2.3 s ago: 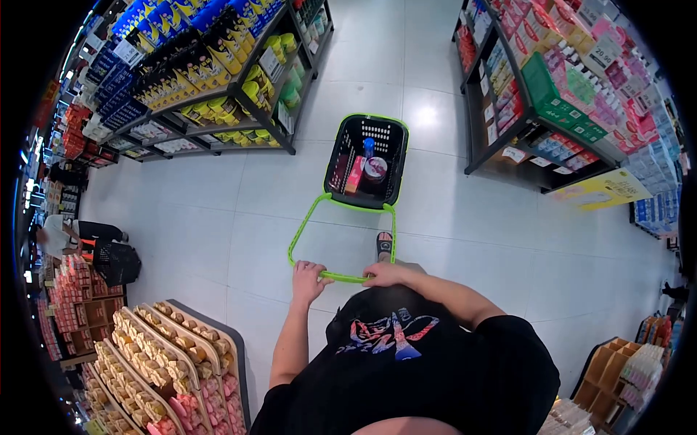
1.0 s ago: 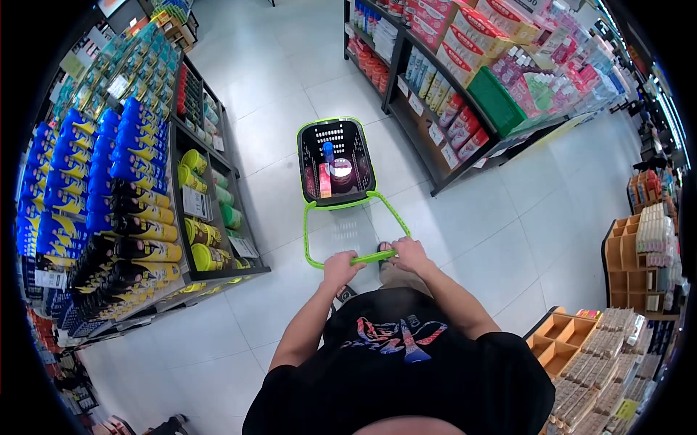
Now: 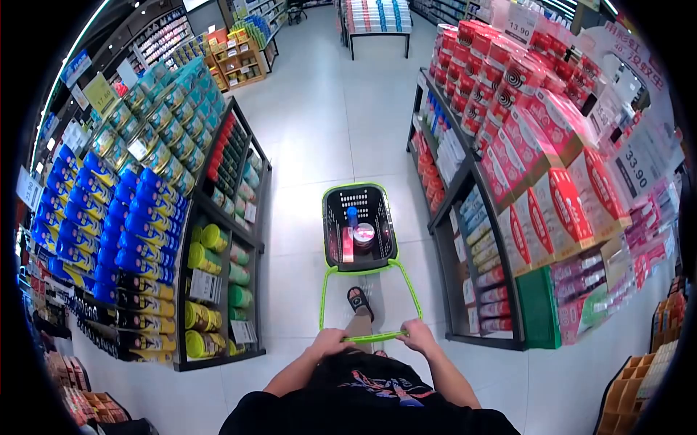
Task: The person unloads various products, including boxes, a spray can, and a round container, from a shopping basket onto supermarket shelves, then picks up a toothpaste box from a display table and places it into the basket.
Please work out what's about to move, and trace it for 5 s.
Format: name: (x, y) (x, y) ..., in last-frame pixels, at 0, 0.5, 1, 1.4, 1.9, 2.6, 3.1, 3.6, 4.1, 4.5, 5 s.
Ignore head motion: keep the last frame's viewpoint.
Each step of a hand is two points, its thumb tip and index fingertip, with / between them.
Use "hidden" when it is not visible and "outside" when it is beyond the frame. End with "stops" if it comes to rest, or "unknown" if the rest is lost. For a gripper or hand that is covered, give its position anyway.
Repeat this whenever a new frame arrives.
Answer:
black shopping basket with green handle: (359, 228) (347, 170) (347, 134) (343, 111) (325, 99) (333, 86) (343, 83) (339, 83) (335, 82) stops
left hand: (354, 345)/(347, 339) (348, 266)/(342, 265) (358, 201)/(349, 206) (348, 157)/(340, 159) (342, 129)/(338, 131) (342, 95)/(336, 104) (340, 100)/(336, 106) (345, 103)/(342, 109) (345, 106)/(342, 112) (343, 108)/(340, 113) (341, 110)/(337, 116)
right hand: (398, 337)/(405, 332) (390, 257)/(396, 254) (373, 201)/(378, 200) (371, 149)/(374, 151) (359, 121)/(367, 124) (359, 98)/(364, 102) (361, 100)/(367, 104) (359, 107)/(365, 112) (357, 106)/(363, 110) (356, 108)/(363, 111) (354, 107)/(357, 112)

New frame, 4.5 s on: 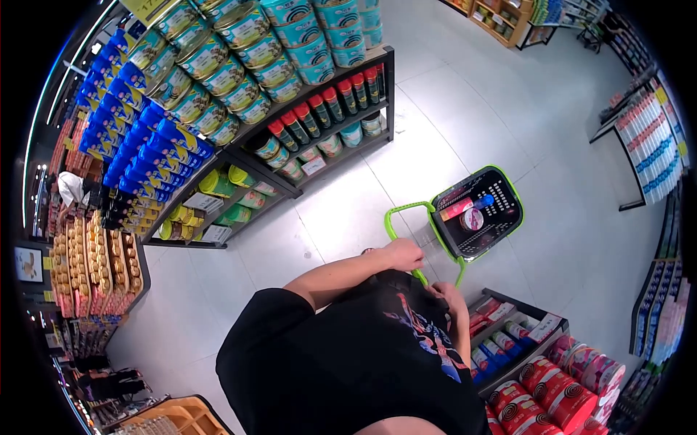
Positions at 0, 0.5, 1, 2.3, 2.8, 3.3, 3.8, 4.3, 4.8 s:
black shopping basket with green handle: (477, 214) (472, 217) (465, 221) (452, 217) (467, 227) (498, 245) (494, 246) (474, 219) (478, 206)
left hand: (421, 266)/(414, 262) (417, 263)/(408, 257) (411, 262)/(404, 255) (402, 267)/(401, 262) (416, 256)/(415, 251) (418, 261)/(419, 244) (426, 256)/(421, 250) (391, 249)/(378, 243) (414, 240)/(400, 231)
right hand: (426, 287)/(433, 293) (424, 286)/(427, 286) (423, 290)/(430, 291) (411, 308)/(424, 309) (424, 297)/(430, 293) (428, 296)/(426, 287) (427, 285)/(426, 283) (417, 278)/(414, 287) (447, 235)/(449, 238)

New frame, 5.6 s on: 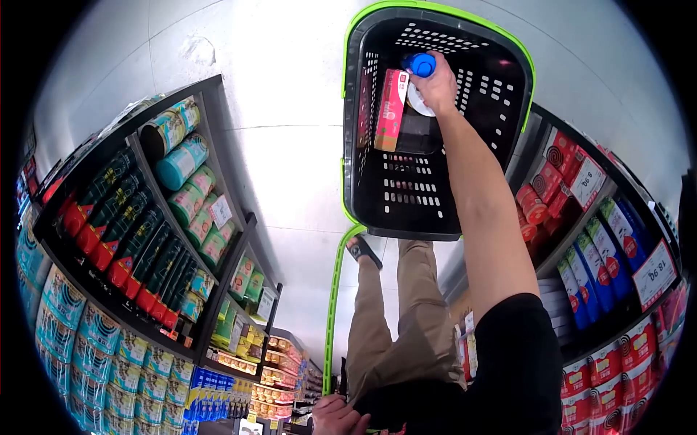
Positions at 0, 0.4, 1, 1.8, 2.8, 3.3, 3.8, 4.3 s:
black shopping basket with green handle: (436, 122) (431, 151) (416, 410) (499, 339) (516, 267) (520, 266) (522, 258) (522, 224)
blue spray can: (420, 65) (457, 92) hidden (545, 363) (559, 307) (566, 308) (556, 287) (556, 289)
left hand: (366, 412)/(354, 421) (355, 416)/(338, 422) (337, 417)/(322, 403) (341, 408)/(325, 407) (351, 411)/(334, 410) (354, 412)/(337, 413) (355, 407)/(340, 411) (365, 401)/(351, 407)
right hand: (412, 76)/(430, 54) (468, 111)/(493, 82) unknown

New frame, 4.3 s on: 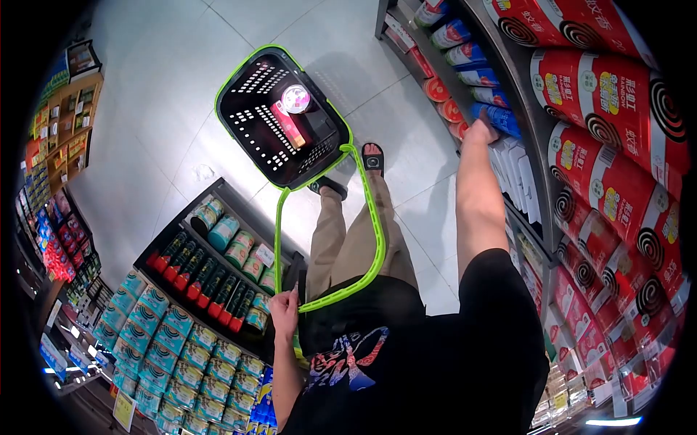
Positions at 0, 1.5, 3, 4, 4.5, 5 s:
black shopping basket with green handle: (283, 119) (268, 127) (268, 131) (269, 127) (267, 125) (255, 120)
left hand: (294, 290)/(295, 304) (308, 287)/(306, 299) stops
right hand: (484, 107)/(493, 115) (504, 131)/(511, 134) (521, 117)/(520, 126) (516, 119)/(513, 131) (523, 120)/(519, 128) (525, 129)/(523, 131)

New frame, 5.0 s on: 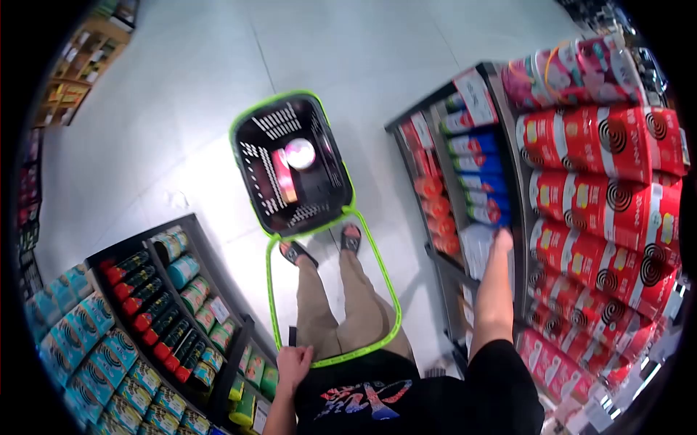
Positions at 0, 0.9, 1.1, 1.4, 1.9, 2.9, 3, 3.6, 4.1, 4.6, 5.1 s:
black shopping basket with green handle: (292, 165) (272, 226) (245, 247) (225, 240) (257, 201) (286, 124) (292, 133) (298, 153) (268, 117) (226, 90) (228, 110)
pink box with gold end: (284, 175) (284, 175) (284, 175) (284, 175) (284, 175) (284, 175) (284, 175) (279, 169) (296, 147) (202, 180) (184, 212)
left hand: (312, 349)/(304, 358) (318, 332)/(311, 328) (312, 346)/(301, 338) (291, 348)/(287, 336) (305, 342)/(302, 328) (279, 188)/(285, 180) (274, 184)/(284, 175) (277, 182)/(290, 178) (297, 116)/(306, 107) (225, 97)/(254, 131) (186, 175)/(232, 175)
right hand: (497, 226)/(496, 228) (360, 330)/(358, 312) (342, 341)/(323, 324) (341, 336)/(329, 319) (359, 301)/(372, 285) (332, 308)/(351, 307) (330, 319)/(350, 320) (335, 336)/(348, 342) (319, 311)/(332, 311) (322, 282)/(340, 279) (324, 276)/(338, 272)

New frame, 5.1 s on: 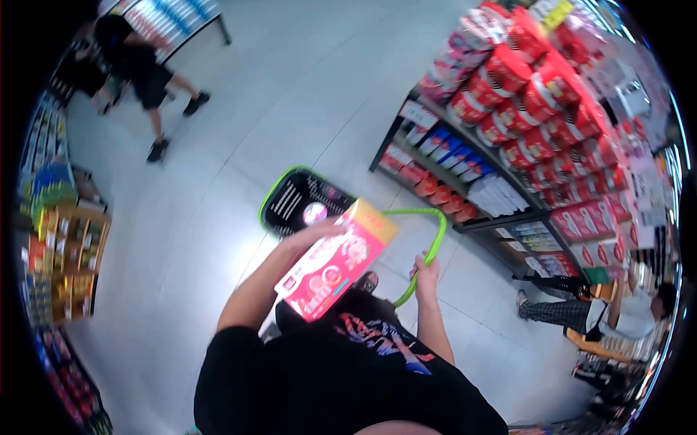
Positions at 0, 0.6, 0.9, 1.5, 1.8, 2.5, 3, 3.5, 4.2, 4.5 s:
black shopping basket with green handle: (305, 207) (331, 219) (311, 206) (350, 229) (383, 245) (380, 282) (429, 282) (481, 283) (501, 286) (497, 285)
pink box with gold end: (337, 261) (314, 244) (341, 234) (378, 258) (397, 281) (480, 329) (527, 305) (618, 256) (618, 207) (619, 210)
left hand: (346, 228)/(356, 223) (300, 234)/(316, 233) (332, 214)/(348, 214) (383, 241)/(402, 246) (395, 265)/(408, 261) (406, 329)/(404, 325) (441, 325)/(436, 324) (484, 316)/(481, 320) (503, 315)/(500, 319) (499, 311)/(496, 316)
right hand: (418, 258)/(422, 253) (391, 240)/(395, 237) (379, 220)/(375, 220) (416, 241)/(408, 234) (426, 287)/(436, 258) (502, 334)/(493, 320) (547, 310)/(543, 294) (617, 269)/(627, 254) (622, 215)/(630, 204) (623, 228)/(635, 223)

